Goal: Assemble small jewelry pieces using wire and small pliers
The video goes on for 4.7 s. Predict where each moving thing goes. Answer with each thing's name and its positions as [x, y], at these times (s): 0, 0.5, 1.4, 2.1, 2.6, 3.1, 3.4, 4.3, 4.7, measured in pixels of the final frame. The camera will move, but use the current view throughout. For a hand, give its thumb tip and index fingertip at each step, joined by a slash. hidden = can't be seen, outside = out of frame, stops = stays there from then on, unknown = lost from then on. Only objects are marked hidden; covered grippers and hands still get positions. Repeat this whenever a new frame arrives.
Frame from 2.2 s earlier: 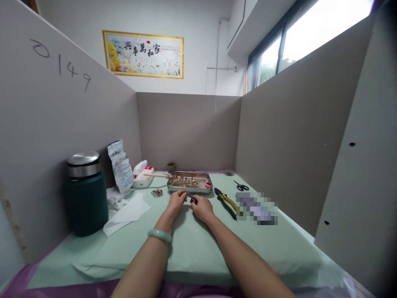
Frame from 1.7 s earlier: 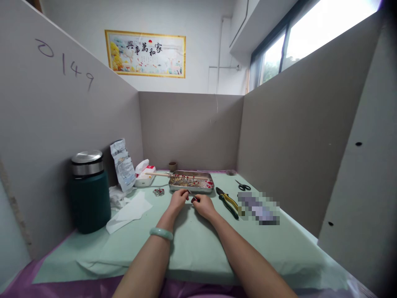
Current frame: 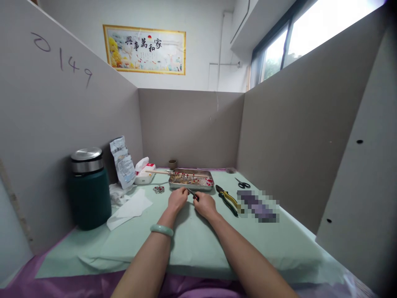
left hand: [186, 191]/[188, 195] [187, 189]/[187, 193] [188, 187]/[189, 191] [187, 187]/[189, 190] [187, 186]/[189, 187] [187, 185]/[187, 187] stops

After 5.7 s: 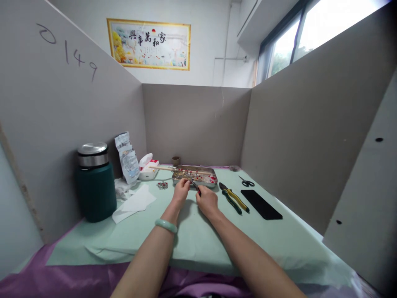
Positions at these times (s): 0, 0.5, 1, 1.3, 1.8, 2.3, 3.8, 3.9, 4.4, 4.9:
left hand: [191, 181]/[191, 183] [193, 180]/[193, 185] [194, 182]/[191, 184] [195, 185]/[193, 184] [195, 182]/[193, 186] [193, 184]/[193, 187] [192, 183]/[192, 186] [192, 183]/[191, 186] [191, 187]/[193, 191] [191, 186]/[193, 190]

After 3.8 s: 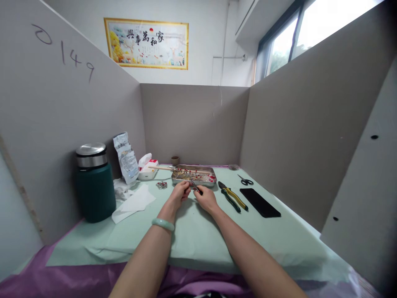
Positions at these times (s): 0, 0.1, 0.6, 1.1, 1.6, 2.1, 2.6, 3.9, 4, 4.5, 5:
left hand: [191, 182]/[191, 186] [191, 182]/[190, 185] [190, 186]/[193, 190] [190, 185]/[193, 189] [191, 182]/[192, 187] [189, 187]/[187, 189] [188, 186]/[186, 189] stops
right hand: [196, 191]/[193, 191] [196, 192]/[194, 192] [198, 195]/[195, 192] [198, 194]/[196, 196] [196, 193]/[193, 195] [195, 195]/[191, 195] [195, 196]/[192, 196] [194, 196]/[194, 200] stops

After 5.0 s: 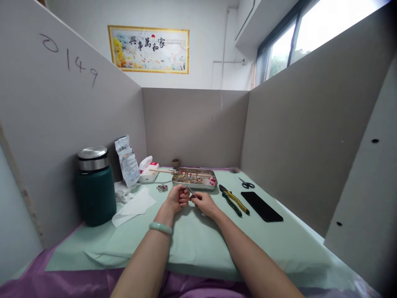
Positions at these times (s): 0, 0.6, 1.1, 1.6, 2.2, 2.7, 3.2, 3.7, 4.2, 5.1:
left hand: [187, 188]/[183, 191] [187, 188]/[184, 192] [187, 188]/[185, 192] [188, 188]/[187, 192] [191, 185]/[190, 190] [191, 185]/[192, 189] [191, 187]/[193, 190] [191, 187]/[191, 189] [190, 189]/[190, 193] [193, 191]/[192, 194]

